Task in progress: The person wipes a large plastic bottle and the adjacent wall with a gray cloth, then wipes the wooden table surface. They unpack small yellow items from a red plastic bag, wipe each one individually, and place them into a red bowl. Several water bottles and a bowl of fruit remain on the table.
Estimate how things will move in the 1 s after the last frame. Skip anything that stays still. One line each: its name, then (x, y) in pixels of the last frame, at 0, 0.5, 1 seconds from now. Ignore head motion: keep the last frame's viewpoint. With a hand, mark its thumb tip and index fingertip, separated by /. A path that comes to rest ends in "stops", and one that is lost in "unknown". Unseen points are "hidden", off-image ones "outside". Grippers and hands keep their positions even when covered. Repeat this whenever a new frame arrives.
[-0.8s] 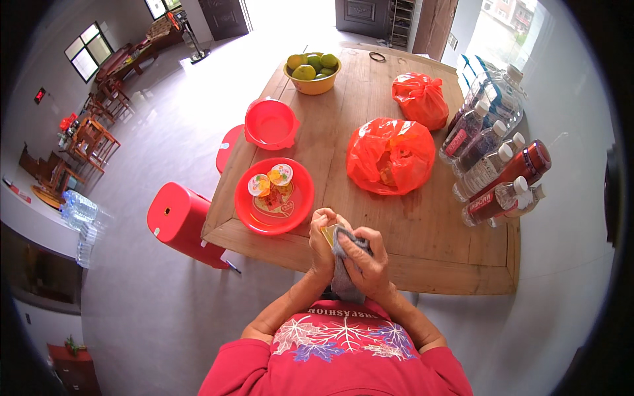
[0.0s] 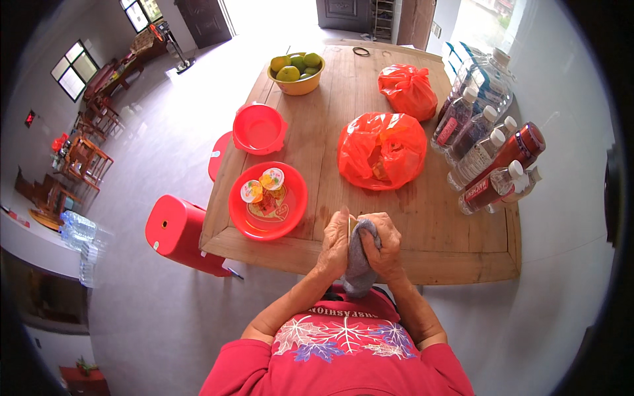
left hand: (340, 214)/(354, 219) (351, 212)/(370, 222) (332, 210)/(351, 216)

